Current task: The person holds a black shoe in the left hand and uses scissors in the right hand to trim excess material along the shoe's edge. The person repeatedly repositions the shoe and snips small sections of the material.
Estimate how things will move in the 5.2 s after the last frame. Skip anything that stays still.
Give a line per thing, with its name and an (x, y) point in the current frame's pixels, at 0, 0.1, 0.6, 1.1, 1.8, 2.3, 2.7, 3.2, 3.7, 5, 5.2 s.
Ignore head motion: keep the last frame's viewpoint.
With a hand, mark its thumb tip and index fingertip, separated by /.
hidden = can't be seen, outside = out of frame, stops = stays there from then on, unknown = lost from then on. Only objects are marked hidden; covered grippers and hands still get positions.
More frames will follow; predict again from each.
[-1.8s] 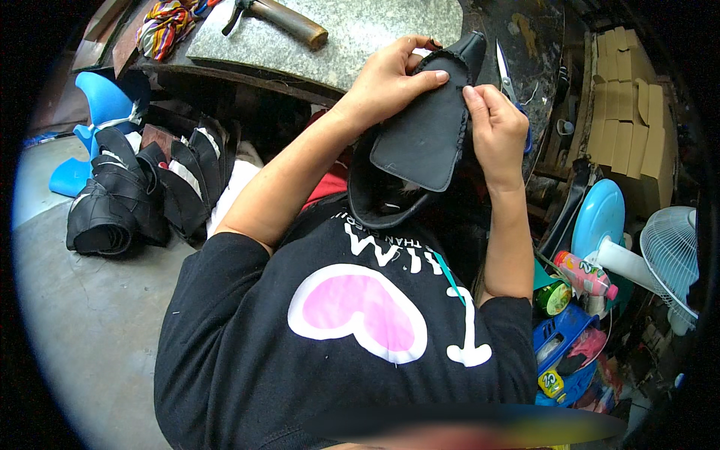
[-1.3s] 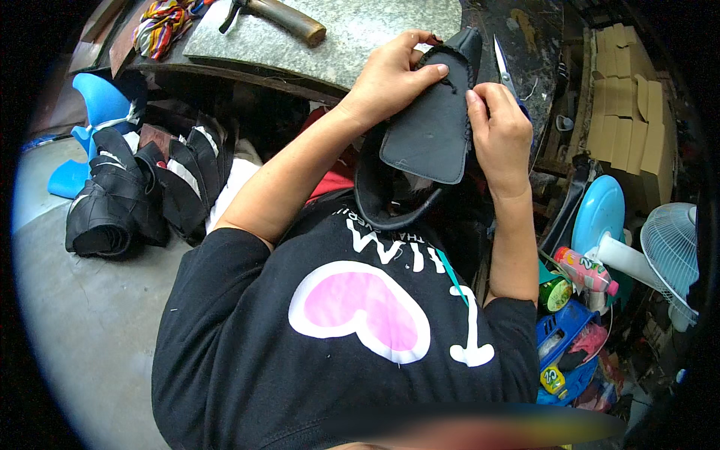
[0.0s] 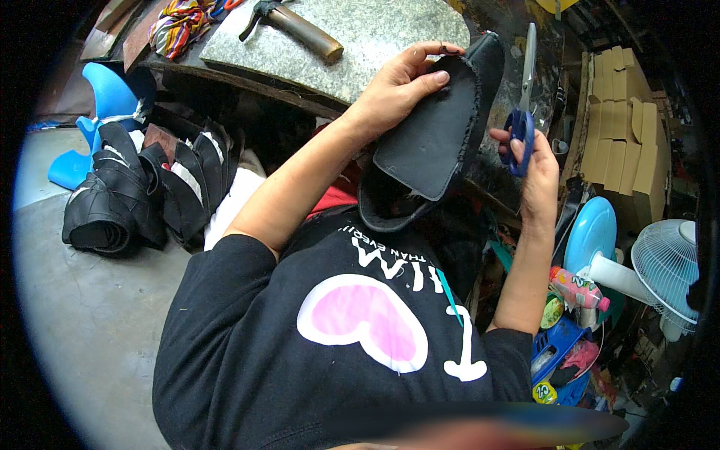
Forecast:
black leather shoe: (433, 135) (432, 138) (423, 157) (421, 156) (422, 164) (423, 160) (424, 159) (430, 155) (430, 155) (439, 142) (447, 144)
blue-handled scissors: (523, 109) (517, 112) (507, 115) (479, 188) (476, 199) (472, 189) (473, 190) (498, 190) (492, 189) (492, 131) (510, 118)
left hand: (448, 79)/(455, 50) (447, 81)/(450, 54) (449, 134)/(429, 105) (444, 123)/(429, 127) (451, 135)/(439, 125) (451, 130)/(439, 124) (450, 125)/(432, 122) (449, 116)/(442, 109) (454, 127)/(439, 108) (441, 54)/(433, 59) (397, 41)/(407, 60)
right hand: (512, 140)/(512, 129) (493, 136)/(499, 121) (472, 144)/(492, 129) (524, 233)/(462, 230) (518, 250)/(456, 242) (513, 232)/(455, 229) (510, 231)/(456, 230) (527, 231)/(479, 226) (525, 223)/(478, 229) (455, 168)/(481, 151) (468, 152)/(478, 133)

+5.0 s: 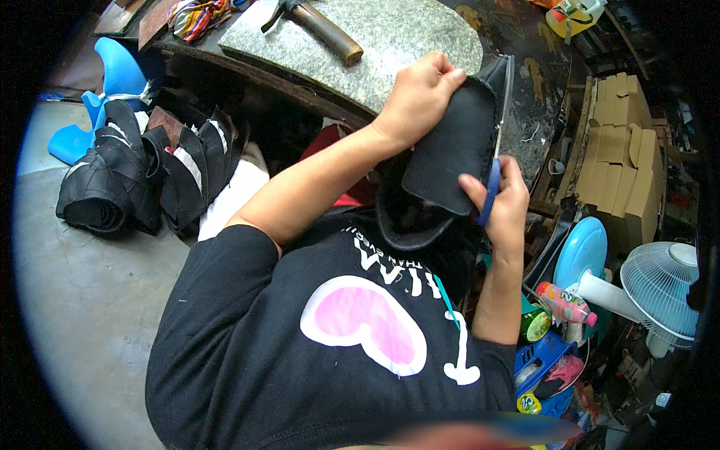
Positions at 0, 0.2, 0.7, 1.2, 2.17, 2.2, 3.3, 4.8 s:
black leather shoe: (447, 152) (454, 154) (455, 158) (452, 142) (458, 136) (456, 135) (473, 142) (465, 135)
blue-handled scissors: (497, 146) (515, 135) (528, 147) (517, 126) (512, 92) stops
small black scrap: hidden (382, 53) (374, 68) stops
left hand: (458, 68)/(449, 72) (417, 51)/(424, 71) (461, 121)/(454, 80) (456, 74)/(458, 67) (475, 91)/(466, 57) (474, 96)/(467, 61) (482, 107)/(480, 69) (458, 79)/(461, 53)
right hand: (459, 178)/(484, 164) (473, 164)/(483, 147) (496, 174)/(495, 156) (520, 142)/(531, 146) (489, 118)/(494, 117) (491, 113)/(493, 113) (504, 106)/(513, 111) (542, 122)/(549, 104)

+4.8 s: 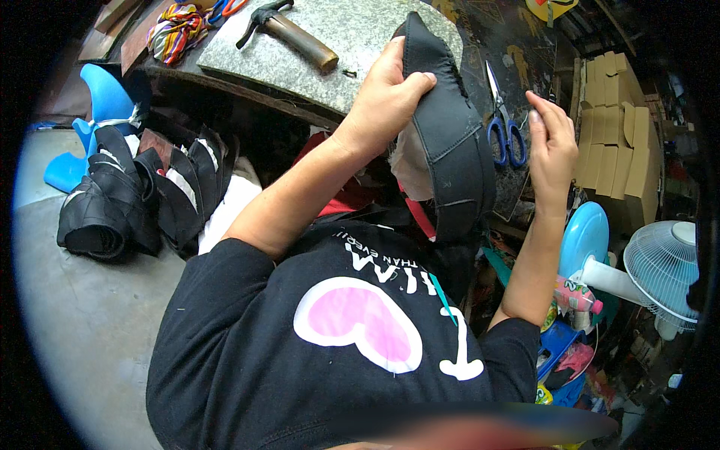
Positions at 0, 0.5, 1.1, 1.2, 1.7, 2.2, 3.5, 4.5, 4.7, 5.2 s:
black leather shoe: (448, 133) (455, 140) (435, 142) (433, 142) (431, 143) (417, 149) (420, 134) (433, 132) stops
left hand: (435, 76)/(436, 48) (453, 100)/(456, 65) (430, 72)/(427, 41) (427, 88)/(423, 74) (432, 79)/(433, 84) (419, 79)/(413, 70) (413, 79)/(406, 77) (424, 101)/(401, 100) stops
right hand: (528, 110)/(534, 91) (484, 105)/(487, 109) (476, 87)/(480, 80) (475, 83)/(479, 77) (470, 85)/(477, 80) (456, 88)/(475, 86) (476, 85)/(471, 78) (466, 103)/(475, 104) (468, 98)/(476, 102) (469, 90)/(475, 87)

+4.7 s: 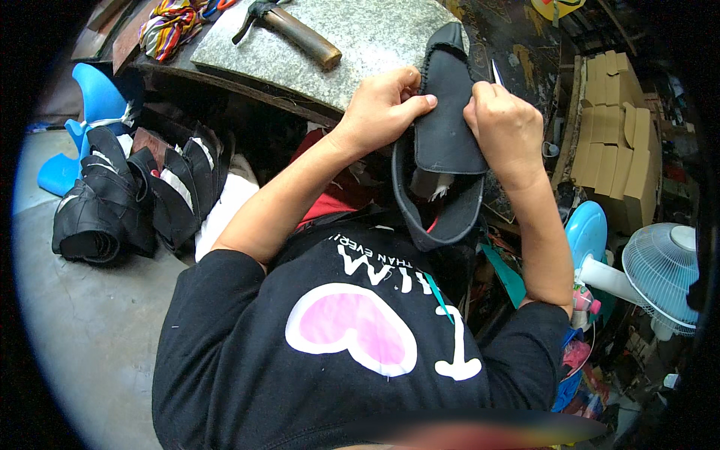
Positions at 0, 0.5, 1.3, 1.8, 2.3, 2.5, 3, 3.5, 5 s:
black leather shoe: (441, 137) (443, 134) (441, 133) (436, 143) (422, 178) (439, 184) (443, 168) (418, 150) (425, 157)
blue-handled scissors: (496, 75) (496, 75) (496, 75) (496, 75) (496, 75) (496, 75) hidden hidden (509, 160)
right hand: (476, 99)/(484, 104) (477, 91)/(483, 87) (479, 69)/(468, 72) (479, 75)/(479, 75) (512, 119)/(497, 122) (469, 160)/(473, 127) (499, 104)/(485, 90) (454, 115)/(471, 115) (501, 210)/(494, 188)

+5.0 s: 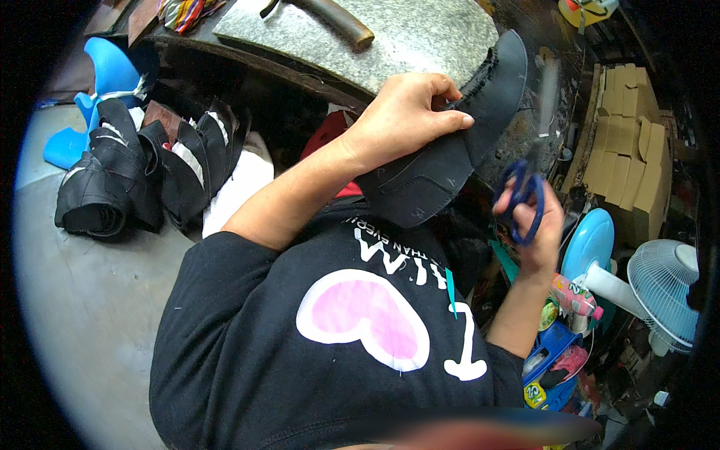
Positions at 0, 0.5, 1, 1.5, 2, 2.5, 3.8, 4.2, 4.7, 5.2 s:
black leather shoe: (450, 146) (450, 149) (442, 142) (447, 145) (456, 145) (465, 145) stops
blue-handled scissors: (533, 157) (493, 185) (481, 165) (498, 164) (499, 174) (503, 191) (496, 183) (500, 190) (500, 186) (496, 178)
left hand: (465, 121)/(453, 104) (466, 128)/(457, 108) (463, 118)/(451, 99) (465, 120)/(456, 100) (467, 125)/(458, 102) (470, 137)/(477, 109) (474, 135)/(474, 110) (477, 134)/(480, 106) (474, 134)/(474, 108) (472, 135)/(473, 112)
right hand: (520, 207)/(514, 184) (537, 227)/(474, 227) (523, 208)/(460, 204) (528, 199)/(477, 208) (531, 212)/(476, 216) (543, 227)/(481, 237) (517, 218)/(476, 223) (533, 221)/(478, 234) (538, 219)/(479, 231) (527, 207)/(474, 219)

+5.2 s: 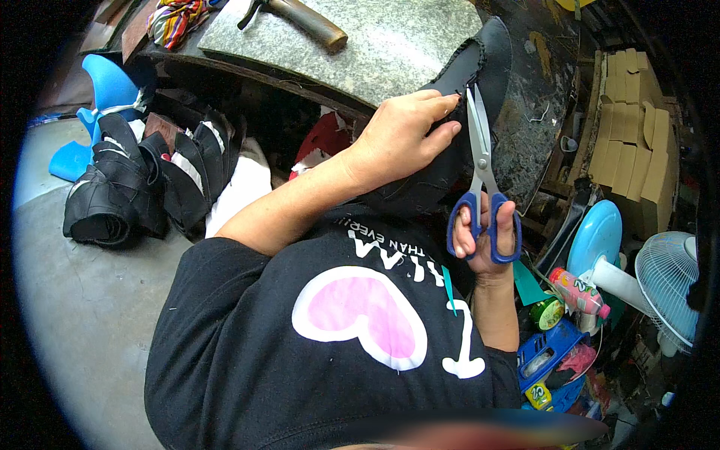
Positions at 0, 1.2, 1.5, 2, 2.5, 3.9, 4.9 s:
black leather shoe: (450, 141) (448, 137) (445, 136) (449, 131) (454, 143) (477, 130) (471, 143)
blue-handled scissors: (483, 172) (489, 155) (482, 150) (547, 141) (541, 103) (545, 97) (507, 201)
left hand: (455, 129)/(456, 104) (450, 123)/(457, 85) (451, 122)/(457, 80) (458, 113)/(452, 86) (474, 84)/(462, 101) (484, 109)/(459, 108) (464, 120)/(466, 114)
right hand: (518, 202)/(464, 216) (529, 183)/(471, 202) (520, 179)/(464, 196) (517, 158)/(514, 149) (498, 125)/(512, 109) (523, 107)/(511, 89) (544, 253)/(485, 242)

